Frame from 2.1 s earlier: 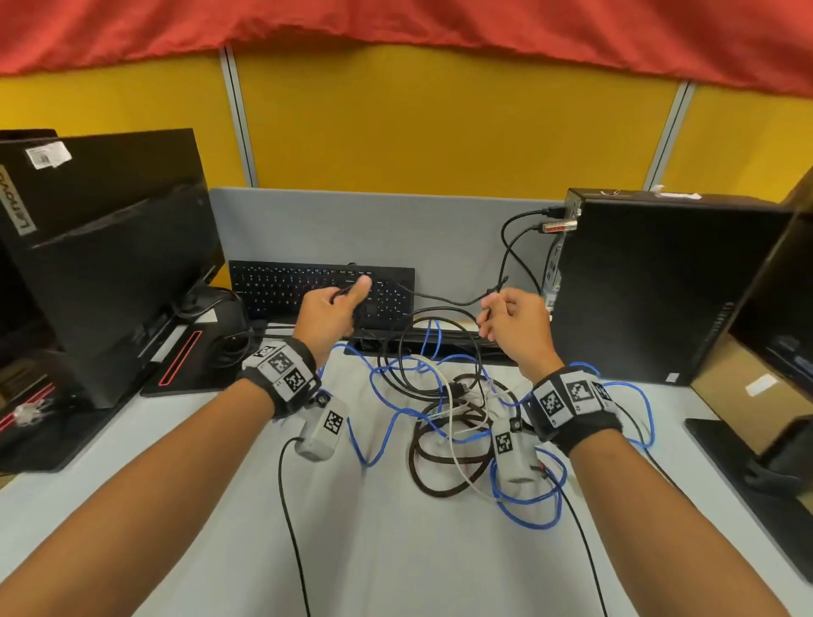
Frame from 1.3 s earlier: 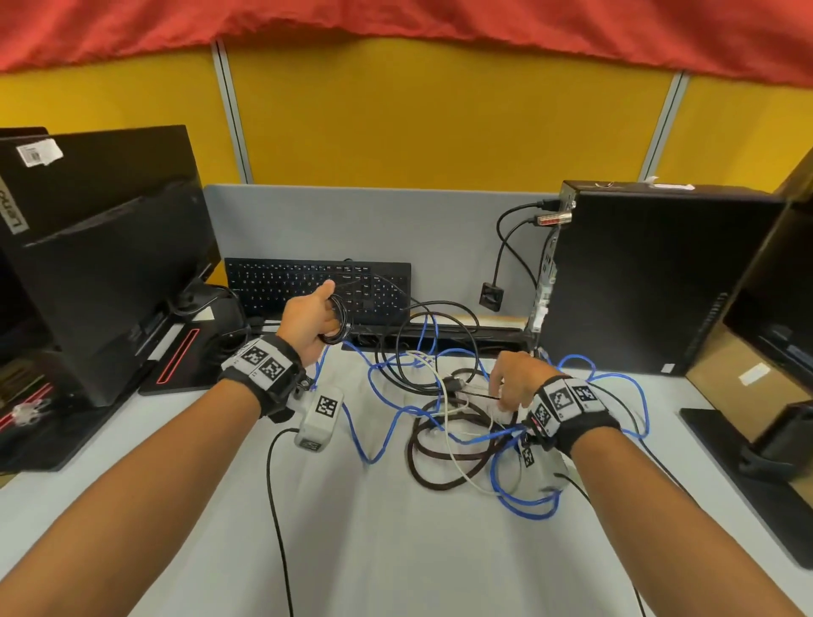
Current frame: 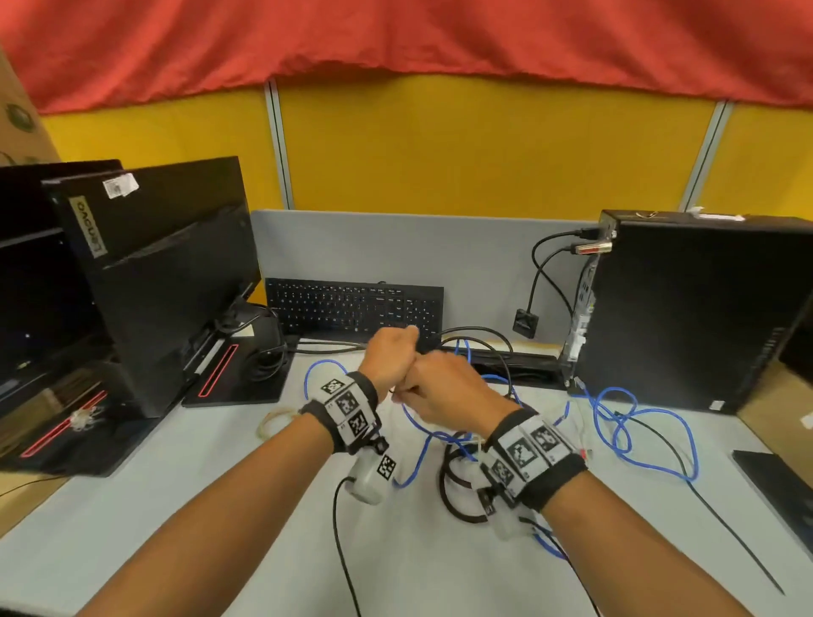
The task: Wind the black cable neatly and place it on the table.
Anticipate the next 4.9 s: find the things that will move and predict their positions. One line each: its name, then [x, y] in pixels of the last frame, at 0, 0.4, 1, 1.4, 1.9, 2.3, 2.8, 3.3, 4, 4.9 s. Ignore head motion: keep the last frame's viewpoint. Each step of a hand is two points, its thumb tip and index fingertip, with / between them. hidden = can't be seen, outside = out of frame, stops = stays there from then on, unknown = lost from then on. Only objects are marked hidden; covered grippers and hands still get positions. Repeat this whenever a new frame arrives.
thin black USB cable: [422, 345] [428, 359] [406, 370] [415, 369] [414, 364] [447, 370] [454, 375] [451, 378] [421, 364] [396, 337]
left hand: [412, 329]/[415, 352] [424, 322]/[420, 353] [387, 308]/[400, 331] [402, 353]/[396, 376] [400, 329]/[392, 363] [439, 338]/[433, 370] [449, 349]/[447, 385] [443, 346]/[442, 377] [401, 328]/[409, 360] [389, 317]/[388, 342]
right hand: [396, 396]/[398, 403] [441, 331]/[445, 359] [426, 405]/[422, 408] [494, 316]/[490, 321] [481, 344]/[493, 365] [476, 340]/[474, 336] [470, 353]/[467, 356] [449, 367]/[441, 382] [424, 396]/[420, 371] [436, 412]/[428, 352]

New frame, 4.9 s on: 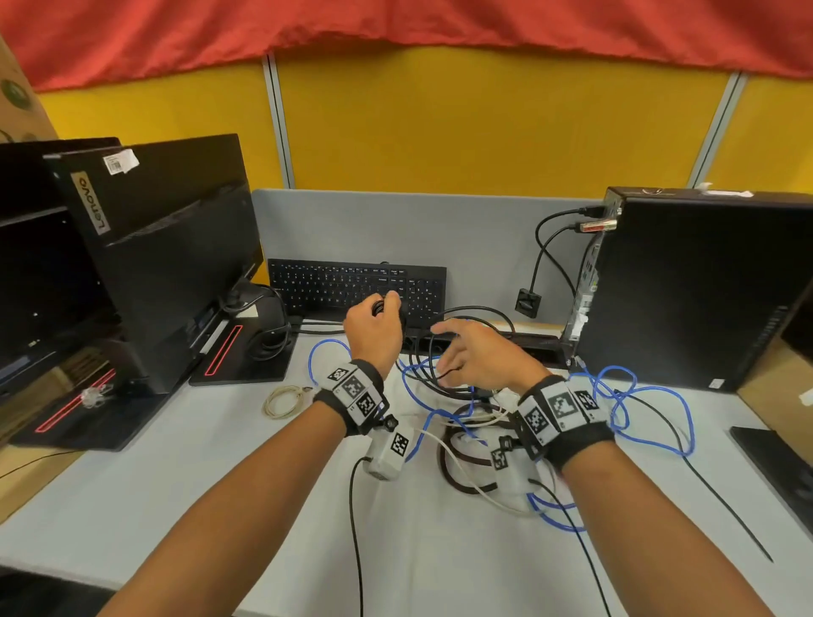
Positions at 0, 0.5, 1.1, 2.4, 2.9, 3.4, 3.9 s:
thin black USB cable: [399, 315] [409, 323] [424, 322] [419, 343] [433, 328] [435, 336] [432, 330]
left hand: [392, 295]/[391, 320] [396, 289]/[397, 319] [397, 297]/[412, 324] [406, 337]/[403, 356] [418, 331]/[424, 339] [422, 341]/[429, 346] [421, 332]/[427, 339]
right hand: [438, 388]/[431, 330] [397, 352]/[405, 309] [427, 321]/[431, 325] [435, 328]/[427, 323] [474, 299]/[475, 305] [465, 303]/[456, 319] [432, 325]/[438, 336]

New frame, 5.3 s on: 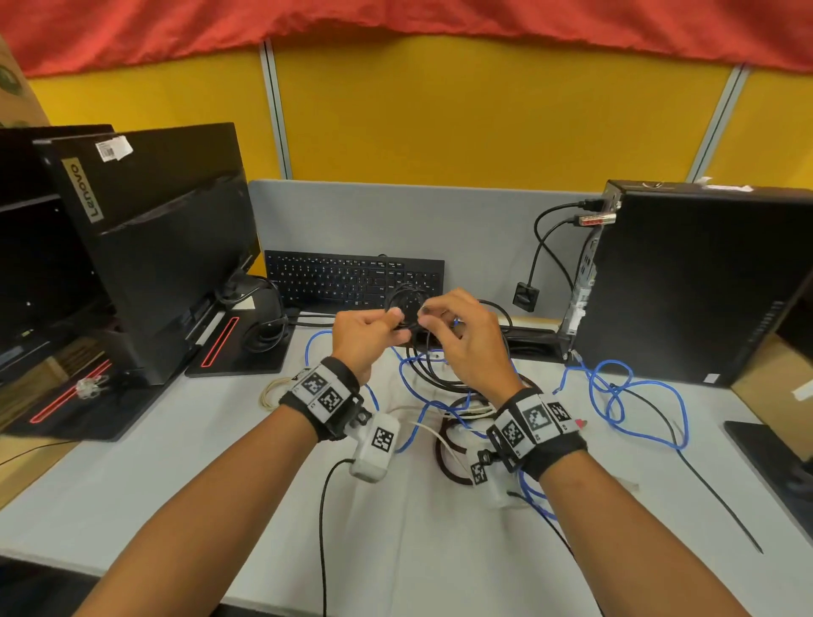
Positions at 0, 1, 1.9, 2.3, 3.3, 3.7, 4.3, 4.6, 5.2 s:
thin black USB cable: [408, 309] [416, 306] [435, 338] [446, 360] [436, 347] [436, 347] [431, 350] [427, 344] [433, 350]
left hand: [399, 315]/[405, 317] [415, 318]/[416, 307] [445, 381]/[439, 304] [447, 381]/[457, 327] [432, 343]/[439, 329] [435, 340]/[447, 311] [426, 341]/[442, 317] [421, 342]/[426, 319] [417, 345]/[428, 320]
right hand: [424, 318]/[420, 315] [468, 321]/[462, 321] [441, 313]/[434, 318] [454, 308]/[458, 306] [436, 346]/[429, 340] [442, 357]/[432, 349] [434, 357]/[422, 346] [432, 327]/[435, 316] [446, 320]/[437, 326]

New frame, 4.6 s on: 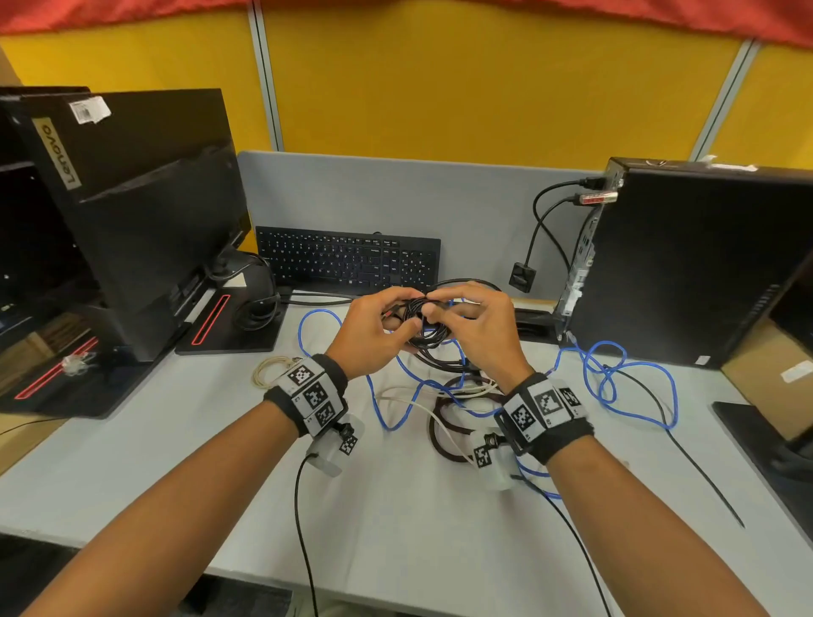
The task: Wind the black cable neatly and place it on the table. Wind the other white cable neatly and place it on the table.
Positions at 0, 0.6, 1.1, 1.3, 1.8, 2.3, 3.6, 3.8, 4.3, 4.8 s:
thin black USB cable: [423, 322] [429, 328] [328, 344] [286, 359] [252, 392] hidden [242, 388] stops
white USB cable: [440, 422] [440, 422] [440, 422] [440, 422] [440, 422] [440, 422] [483, 310] [485, 292] [465, 293] [465, 288]
left hand: [417, 321]/[422, 297] [412, 324]/[423, 299] [316, 335]/[318, 334] [271, 351]/[273, 353] [242, 375]/[230, 378] [338, 343]/[341, 346] [481, 313]/[485, 294] [446, 292]/[456, 309] [397, 244]/[408, 249] [421, 276]/[433, 285]
right hand: [428, 305]/[431, 294] [442, 299]/[433, 305] [400, 336]/[407, 343] [376, 351]/[382, 356] [375, 361]/[378, 366] [420, 348]/[418, 351] [480, 304]/[466, 305] [486, 291]/[496, 286] [479, 320]/[458, 316] [465, 297]/[459, 281]

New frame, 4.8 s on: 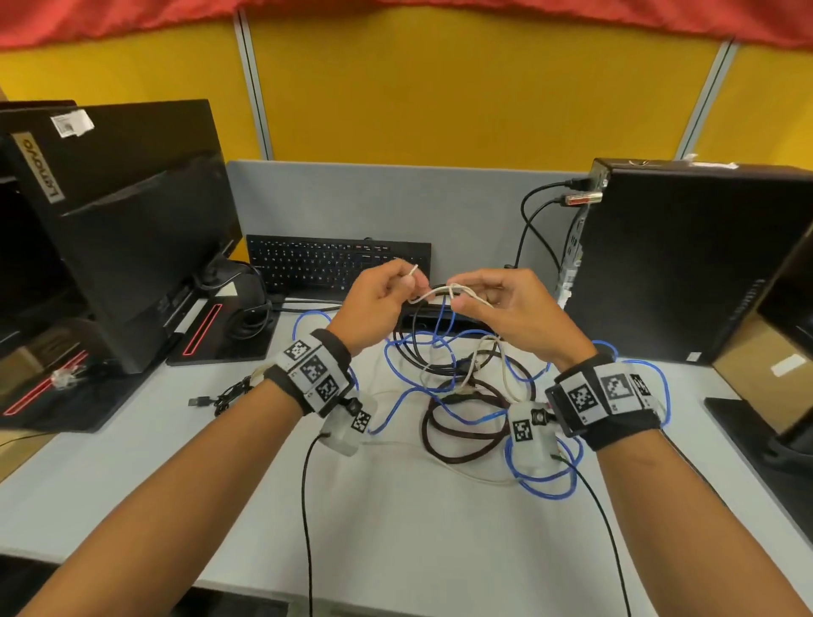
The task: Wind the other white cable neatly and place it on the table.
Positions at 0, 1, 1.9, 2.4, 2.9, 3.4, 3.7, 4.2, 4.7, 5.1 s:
white USB cable: [445, 291] [427, 304] [413, 335] [409, 319] [392, 328] [409, 316] [395, 302] [415, 318] [388, 316] [397, 323]
left hand: [408, 281]/[421, 289] [403, 296]/[404, 296] [387, 321]/[400, 312] [410, 297]/[408, 327] [374, 281]/[381, 286] [405, 305]/[411, 321] [385, 275]/[393, 285] [411, 299]/[413, 325] [394, 277]/[403, 298] [391, 294]/[390, 314]
right hand: [452, 300]/[447, 284] [448, 290]/[446, 312] [461, 263]/[448, 293] [423, 298]/[424, 302] [420, 343]/[396, 332] [430, 300]/[430, 303] [427, 321]/[427, 323] [422, 297]/[430, 300] [392, 350]/[398, 378] [439, 287]/[435, 299]

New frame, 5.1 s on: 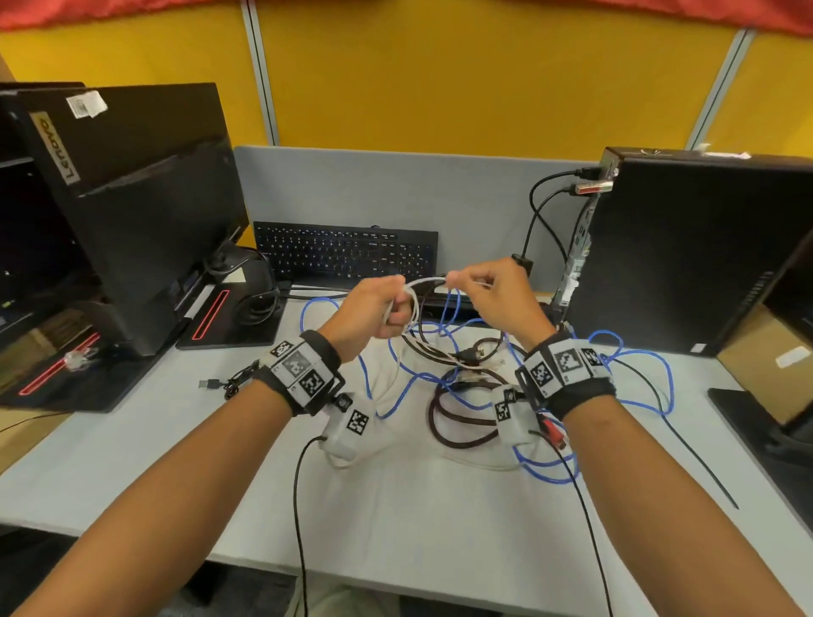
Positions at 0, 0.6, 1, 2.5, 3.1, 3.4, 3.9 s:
white USB cable: [413, 305] [406, 306] [418, 310] [357, 303] [421, 326] stops
left hand: [402, 281]/[400, 300] [403, 278]/[384, 293] [414, 281]/[393, 307] [331, 278]/[341, 288] [416, 293]/[424, 322] [415, 304]/[425, 325] [407, 301]/[419, 327]
right hand: [448, 274]/[444, 286] [443, 312]/[444, 328] [447, 321]/[431, 316] [414, 345]/[424, 363] [428, 284]/[422, 291] [425, 293]/[433, 282] [426, 316]/[410, 322]

